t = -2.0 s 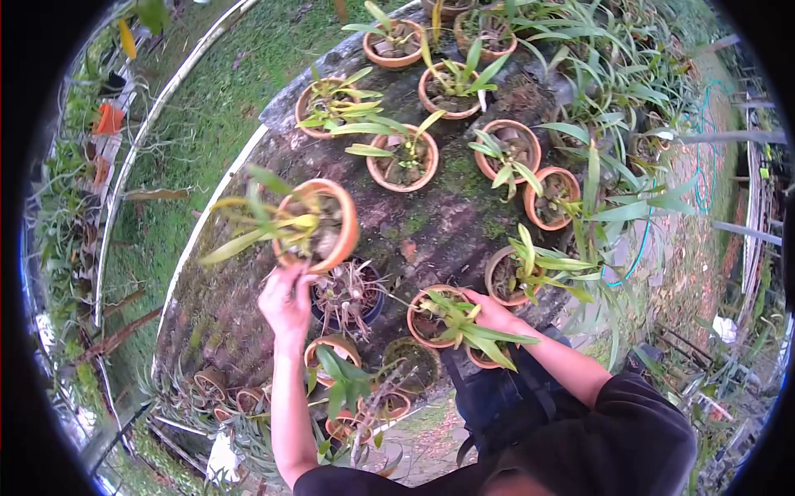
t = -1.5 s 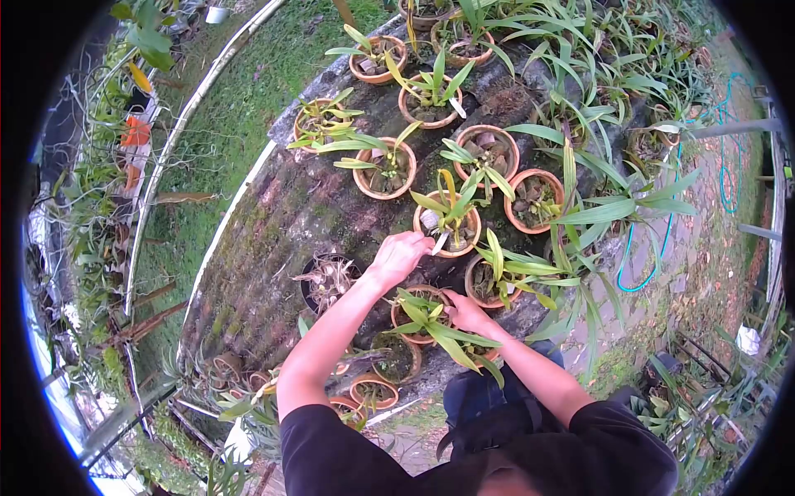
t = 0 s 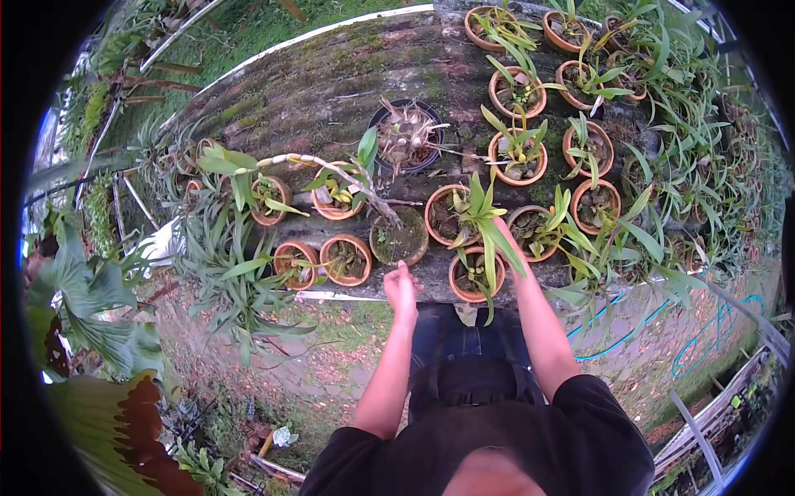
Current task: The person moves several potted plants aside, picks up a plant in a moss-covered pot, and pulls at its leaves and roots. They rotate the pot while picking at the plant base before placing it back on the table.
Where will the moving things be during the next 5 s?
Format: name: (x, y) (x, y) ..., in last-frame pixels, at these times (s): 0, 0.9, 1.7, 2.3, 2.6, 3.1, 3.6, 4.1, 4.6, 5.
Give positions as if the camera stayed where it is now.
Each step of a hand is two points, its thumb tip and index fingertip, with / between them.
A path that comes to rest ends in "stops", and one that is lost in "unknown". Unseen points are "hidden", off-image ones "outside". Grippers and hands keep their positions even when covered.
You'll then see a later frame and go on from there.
terracotta pot with light green leafy orchid: (453, 215) (470, 189) (458, 189) (452, 195) (452, 194) (451, 195) (461, 197) stops
dark mossy pot with long-caned orchid: (399, 236) (405, 265) (411, 266) (414, 277) (411, 289) stops
left hand: (400, 261)/(405, 271) (414, 286)/(410, 276) (401, 289)/(398, 282) (402, 301)/(398, 282) (402, 307)/(395, 284) (396, 303)/(388, 280) (397, 303)/(385, 277) (377, 275)/(377, 261) (422, 225)/(419, 216) (421, 218)/(418, 216)
right hand: (477, 220)/(471, 212) (485, 205)/(487, 193) (476, 200)/(482, 187) (473, 208)/(475, 193) (478, 204)/(477, 192) (473, 210)/(477, 204) (481, 210)/(484, 202) (481, 215)/(484, 202) (482, 216)/(486, 202) (495, 248)/(508, 229)

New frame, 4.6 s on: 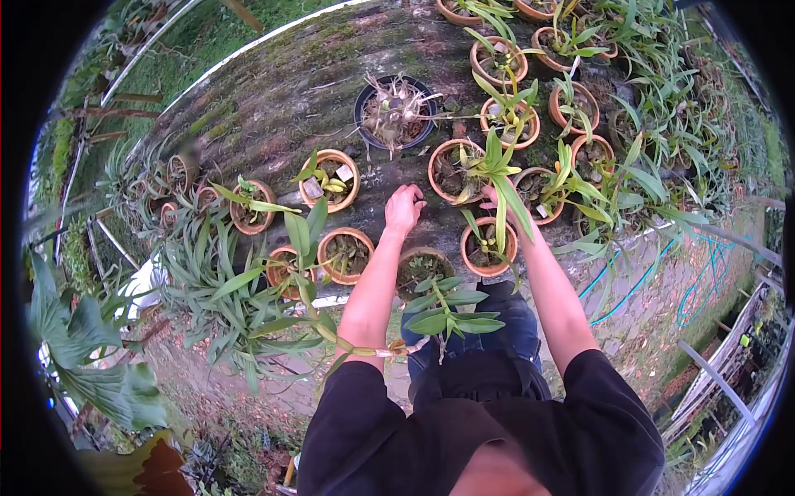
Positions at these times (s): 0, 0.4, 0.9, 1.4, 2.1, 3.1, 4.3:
left hand: (423, 205)/(418, 197) (420, 198)/(416, 197) (379, 268)/(371, 264) (513, 350)/(508, 333) (589, 324)/(582, 321) (616, 312)/(610, 320) (622, 237)/(613, 225)
right hand: (486, 184)/(485, 172) (507, 214)/(515, 193) (542, 303)/(544, 286) (570, 364)/(573, 352) (629, 365)/(630, 355) (684, 308)/(681, 307) (675, 312)/(672, 307)

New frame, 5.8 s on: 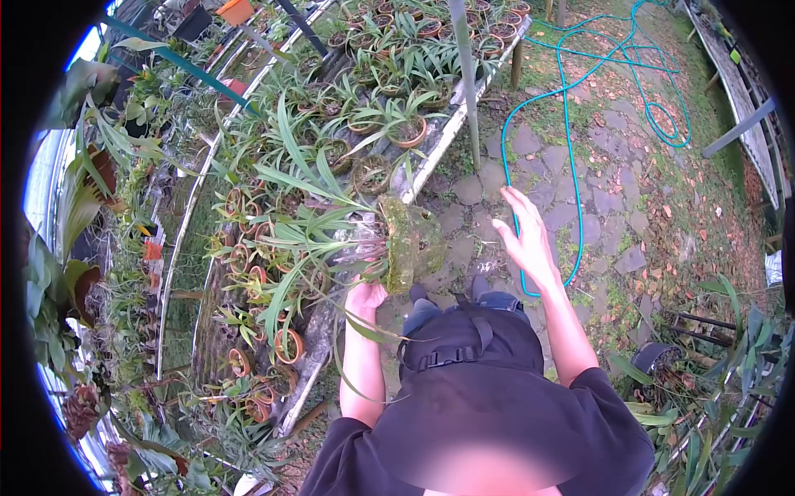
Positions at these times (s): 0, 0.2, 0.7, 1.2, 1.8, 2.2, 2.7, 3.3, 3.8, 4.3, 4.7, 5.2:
moss-covered pot with long broad-leaved plant: (405, 244) (418, 254) (423, 258) (426, 257) (422, 289) (402, 282) (402, 264) (430, 211) (417, 211) (386, 207) (383, 206) (381, 219)
left hand: (372, 257)/(390, 250) (371, 270)/(385, 262) (376, 272)/(387, 265) (381, 269)/(389, 263) (379, 283)/(380, 274) (358, 273)/(365, 271) (356, 272)/(368, 266) (375, 233)/(395, 231) (380, 237)/(400, 212) (356, 232)/(379, 207) (357, 234)/(376, 211) (382, 253)/(350, 241)
right hand: (500, 216)/(504, 195) (453, 232)/(446, 216) (475, 230)/(471, 218) (465, 251)/(469, 244) (457, 233)/(456, 227) (460, 259)/(447, 238) (430, 254)/(421, 243) (475, 206)/(443, 188) (462, 179)/(446, 182) (443, 220)/(447, 176) (428, 243)/(421, 201) (417, 224)/(416, 190)

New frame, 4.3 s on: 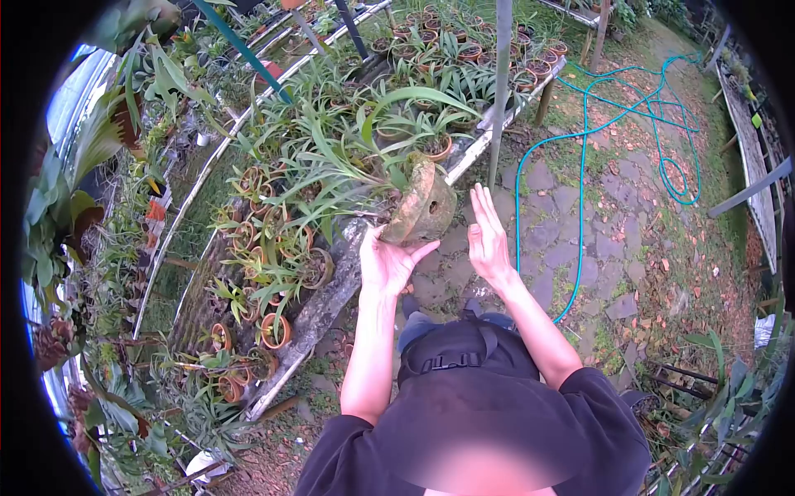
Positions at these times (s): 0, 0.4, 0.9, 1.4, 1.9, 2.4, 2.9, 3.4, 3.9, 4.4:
moss-covered pot with long broad-leaved plant: (416, 202) (413, 202) (409, 214) (403, 242) (393, 241) (401, 241) (409, 244) (408, 240) (402, 248) (391, 247)
left hand: (382, 221)/(406, 204) (382, 223)/(402, 207) (400, 248)/(369, 232) (379, 278)/(378, 258) (383, 274)/(374, 252) (387, 276)/(385, 260) (390, 280)/(390, 264) (387, 281)/(387, 265) (395, 275)/(392, 257) (366, 278)/(370, 262)
right hand: (465, 225)/(474, 187) (448, 243)/(449, 203) (440, 224)/(442, 195) (427, 247)/(434, 206) (427, 255)/(420, 239) (443, 235)/(437, 229) (436, 252)/(438, 243) (454, 226)/(454, 223) (419, 268)/(414, 249) (437, 238)/(440, 233)

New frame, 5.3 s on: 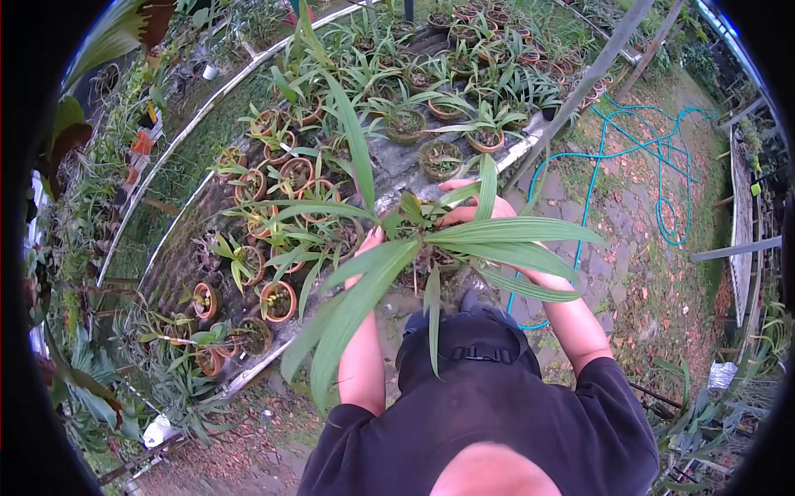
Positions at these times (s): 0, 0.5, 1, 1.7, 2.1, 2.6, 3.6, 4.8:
moss-covered pot with long broad-leaved plant: (422, 246) (401, 269) (391, 240) (447, 274) (446, 286) (401, 324) (371, 328) (396, 325)
left hand: (366, 231)/(371, 218) (345, 222)/(347, 213) (343, 266)/(360, 246) (395, 300)/(420, 269) (390, 308)/(408, 282) (341, 349)/(357, 327) (321, 348)/(335, 326) (345, 344)/(350, 327)
right hand: (454, 239)/(448, 219) (410, 236)/(405, 225) (423, 219)/(414, 216) (504, 260)/(485, 244) (478, 273)/(468, 265) (410, 324)/(401, 318) (415, 354)/(412, 338) (441, 327)/(446, 317)

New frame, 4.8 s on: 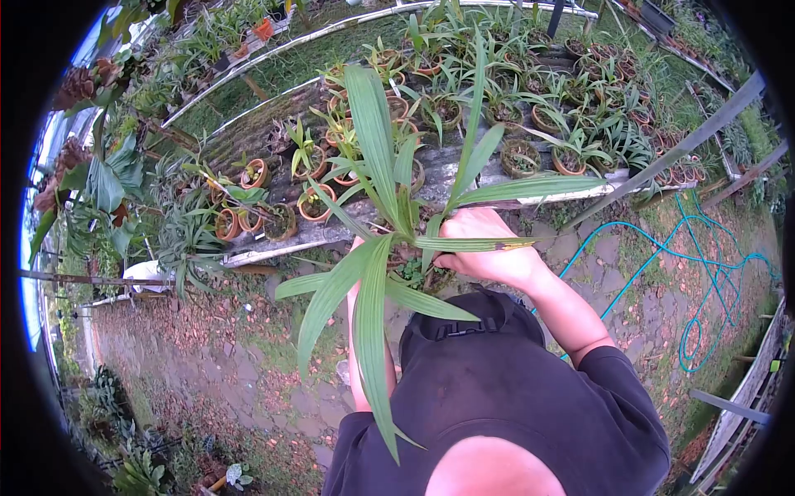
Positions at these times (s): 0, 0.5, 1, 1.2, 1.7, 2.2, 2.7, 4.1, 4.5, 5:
moss-covered pot with long broad-leaved plant: (409, 254) (405, 253) (411, 242) (415, 236) (415, 231) (416, 229) (407, 231) (405, 219) stops
left hand: (356, 243)/(369, 234) (355, 244)/(365, 236) (357, 228)/(375, 221) (369, 229)/(384, 223) (380, 228)/(396, 224) (374, 230)/(391, 225) (356, 237)/(372, 228) (370, 234)/(376, 220) (379, 239)/(369, 224) (366, 238)/(381, 226)
right hand: (447, 255)/(457, 248) (435, 271)/(435, 260) (438, 259)/(442, 253) (436, 252)/(434, 244) (438, 240)/(445, 238) (433, 236)/(439, 233) (492, 218)/(494, 209) (432, 224)/(441, 218) (444, 227)/(443, 222) (455, 210)/(453, 196)

